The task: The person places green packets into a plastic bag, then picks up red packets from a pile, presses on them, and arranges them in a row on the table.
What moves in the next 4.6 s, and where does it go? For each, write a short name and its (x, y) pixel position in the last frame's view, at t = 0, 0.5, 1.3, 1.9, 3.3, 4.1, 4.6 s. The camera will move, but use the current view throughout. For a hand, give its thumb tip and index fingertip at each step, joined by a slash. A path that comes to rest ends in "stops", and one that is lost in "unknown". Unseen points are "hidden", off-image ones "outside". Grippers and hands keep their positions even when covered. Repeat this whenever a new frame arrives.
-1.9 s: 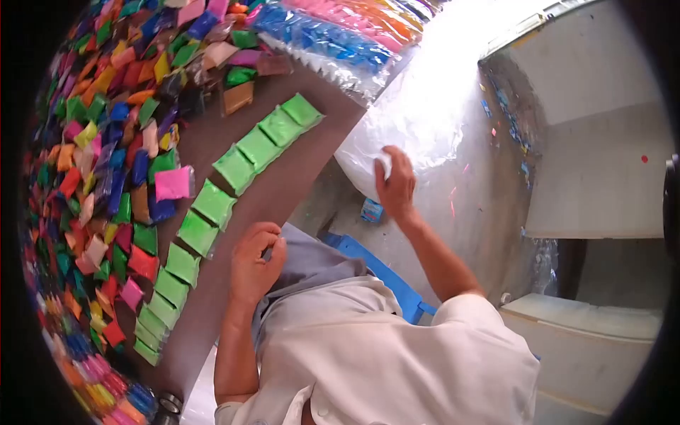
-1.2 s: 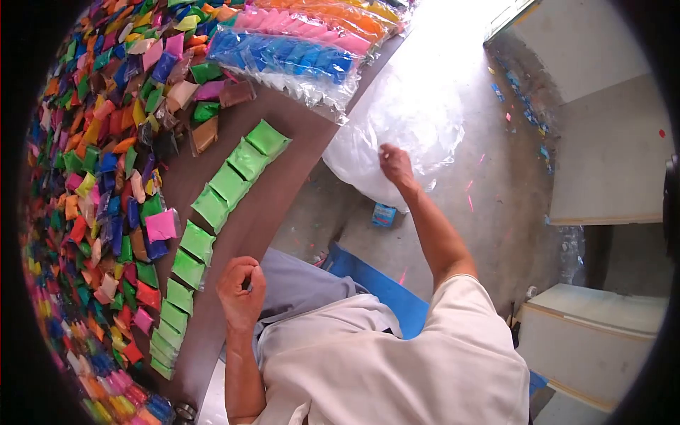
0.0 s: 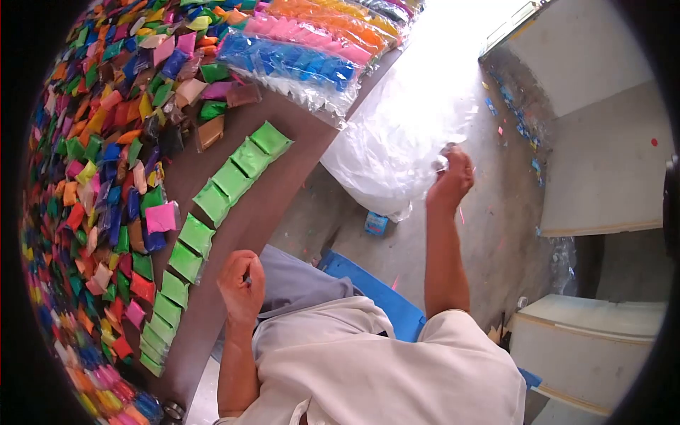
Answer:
clear plastic bag: (446, 149) (294, 255) (198, 293) (183, 295) (207, 311) (211, 311) (205, 307)
left hand: (256, 259)/(255, 267) (224, 300)/(241, 294) (200, 360)/(192, 340) (193, 349)/(185, 337) (178, 342)/(184, 337) (187, 337)/(188, 328) (185, 343)/(188, 334)
right hand: (456, 150)/(449, 146) (280, 270)/(284, 269) (201, 327)/(200, 323) (195, 330)/(196, 327) (229, 349)/(206, 339) (239, 301)/(229, 275) (246, 303)/(229, 274)

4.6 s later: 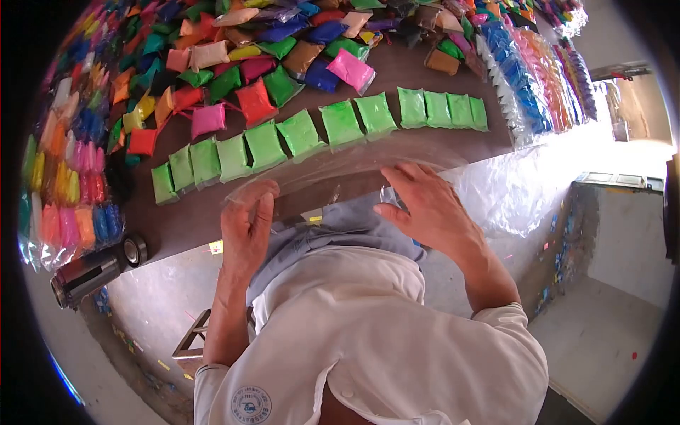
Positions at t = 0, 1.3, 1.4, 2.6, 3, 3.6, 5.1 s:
clear plastic bag: (335, 178) (339, 175) (346, 174) (347, 172) (345, 176) (330, 188) (317, 191)
light green packet: (478, 115) (478, 115) (478, 115) (472, 105) (467, 105) (458, 184) (254, 204)
light green packet: (460, 110) (460, 110) (460, 110) (460, 110) (457, 107) (439, 190) (263, 200)
left hand: (266, 194)/(273, 189) (254, 186)/(264, 185) (254, 187)/(264, 184) (254, 189)/(267, 190) (254, 190)/(266, 188) (256, 191)/(268, 193) (265, 198)/(266, 186)
right hand: (383, 209)/(388, 172) (382, 209)/(381, 178) (380, 222)/(374, 188) (477, 120)/(476, 89) (463, 124)/(466, 89) (456, 208)/(443, 168) (270, 218)/(272, 199)

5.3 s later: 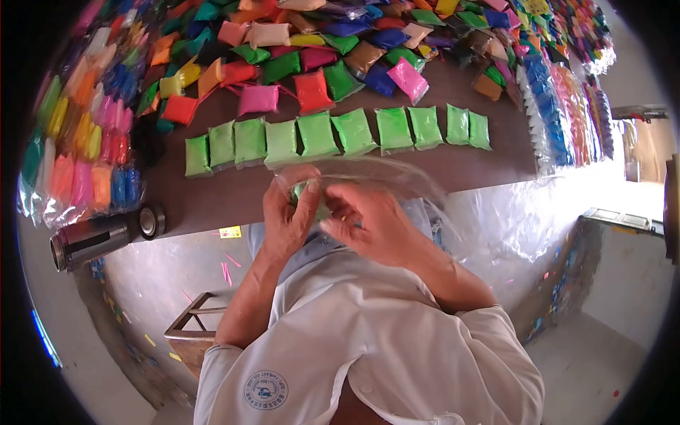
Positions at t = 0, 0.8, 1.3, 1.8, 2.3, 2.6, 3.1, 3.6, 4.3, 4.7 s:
clear plastic bag: (367, 189) (381, 201) (378, 197) (373, 196) (361, 195) (359, 184) (361, 185) (355, 184) (362, 190) (361, 182)
light green packet: (300, 193) (295, 192) (294, 192) (297, 191) (291, 189) (286, 189) (290, 189) stops
light green packet: (479, 131) (480, 126) (466, 122) (550, 181) (382, 197) (359, 180) (347, 191) (334, 199) (338, 202) (331, 200)
light green packet: (458, 124) (458, 124) (454, 124) (530, 186) (363, 201) (343, 186) (331, 194) (321, 204) stops
left hand: (313, 186)/(314, 175) (310, 182)/(314, 176) (311, 180)/(314, 174) (314, 180)/(315, 173) (303, 180)/(308, 174) (295, 179)/(302, 174) (301, 180)/(303, 174) (306, 186)/(307, 178) stops
right hand: (328, 222)/(328, 203) (482, 138)/(482, 110) (460, 146)/(460, 108) (550, 199)/(551, 156) (373, 210)/(381, 173) (346, 194)/(359, 162) (337, 219)/(347, 172) (334, 223)/(334, 182) (365, 264)/(360, 216) (336, 228)/(332, 209)

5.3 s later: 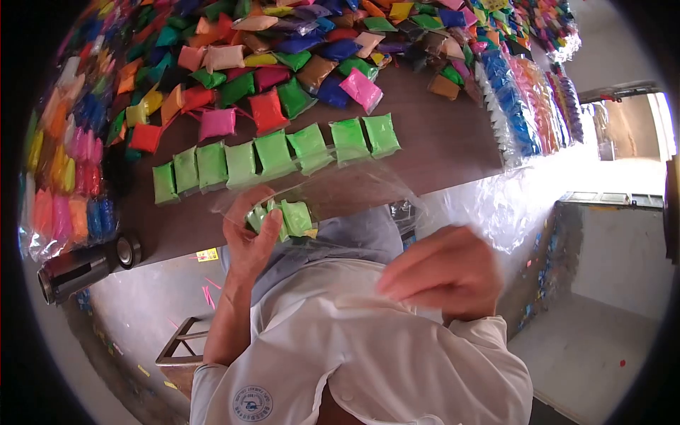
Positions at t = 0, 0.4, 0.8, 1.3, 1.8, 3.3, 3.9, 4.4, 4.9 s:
clear plastic bag: (329, 200) (328, 196) (324, 193) (324, 192) (326, 190) (322, 185) (319, 188) stops
light green packet: (381, 135) (380, 134) (353, 128) (349, 134) (471, 244) (325, 208) stops
light green packet: (348, 140) (348, 140) (348, 140) (344, 143) (465, 269) (306, 213) stops
light green packet: (309, 148) (309, 148) (309, 148) (309, 148) (309, 148) (309, 148) (309, 152) (278, 150) (306, 114)
light green packet: (274, 154) (274, 154) (274, 154) (274, 154) (274, 154) (274, 154) (274, 154) (273, 159) (296, 123)
right hand: (406, 294)/(392, 288) (396, 155)/(383, 125) (370, 143)/(357, 116) (361, 154)/(340, 119) (445, 274)/(447, 222) (407, 211)/(400, 198) (323, 165)/(290, 138) (292, 172)/(258, 139) (308, 127)/(281, 96)

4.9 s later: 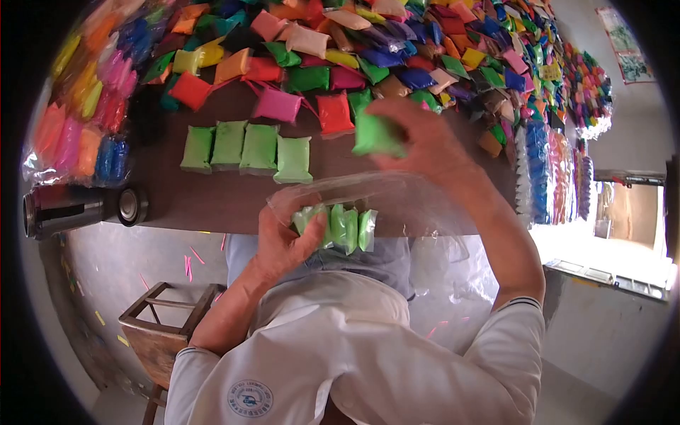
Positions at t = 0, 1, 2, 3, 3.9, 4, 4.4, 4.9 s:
clear plastic bag: (367, 208) (373, 207) (370, 203) (346, 214) (349, 215) (350, 215) (364, 208) (380, 202)
light green packet: (367, 229) (369, 229) (369, 228) (364, 232) (366, 231) (367, 230) (373, 226) (380, 226)
light green packet: (351, 229) (361, 230) (363, 228) (357, 231) (359, 231) (359, 230) (365, 227) (367, 227)
light green packet: (380, 134) (395, 228) (394, 230) (384, 231) (386, 231) (387, 230) (394, 228) (399, 228)
light green packet: (368, 138) (381, 228) (382, 227) (375, 231) (376, 231) (376, 230) (383, 226) (391, 227)
light green packet: (293, 159) (293, 159) (293, 159) (288, 161) (257, 146) (258, 147) (468, 205) (425, 228)
light green packet: (259, 148) (259, 148) (259, 148) (259, 148) (252, 156) (252, 155) (423, 203) (410, 225)
right hand: (381, 148)/(369, 108) (386, 232)/(405, 212) (428, 227)/(425, 199) (299, 173)/(289, 143) (263, 175)/(243, 131) (267, 172)/(243, 131) (423, 270)/(403, 153) (408, 234)/(423, 212)

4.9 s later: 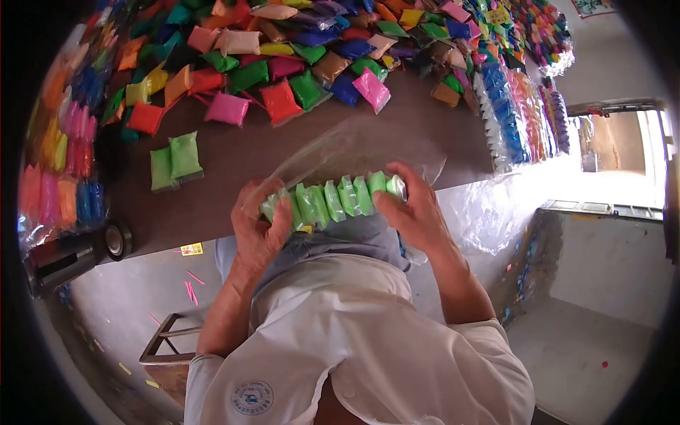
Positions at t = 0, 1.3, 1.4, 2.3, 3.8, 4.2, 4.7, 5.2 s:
clear plastic bag: (340, 173) (344, 174) (330, 177) (317, 195) (357, 170) stops
light green packet: (367, 194) (366, 195) (366, 196) (354, 205) (374, 195) stops
light green packet: (358, 195) (358, 195) (358, 195) (346, 206) (363, 193) stops
light green packet: (393, 188) (389, 193) (387, 195) (370, 206) (400, 191) stops
light green packet: (378, 189) (377, 195) (376, 196) (367, 202) (388, 193) stops
light green packet: (185, 156) (185, 156) (185, 156) (161, 166) (420, 197) (420, 188) (418, 180) (416, 179)
light green packet: (163, 169) (163, 169) (163, 169) (163, 178) (406, 195) (410, 189) stops
right hand: (376, 198)/(388, 173) (439, 182)/(428, 167) (415, 160)/(402, 137) (165, 180)/(163, 153) (406, 205)/(420, 177) (407, 188)/(421, 174) (417, 182)/(422, 170) (426, 189)/(427, 167)

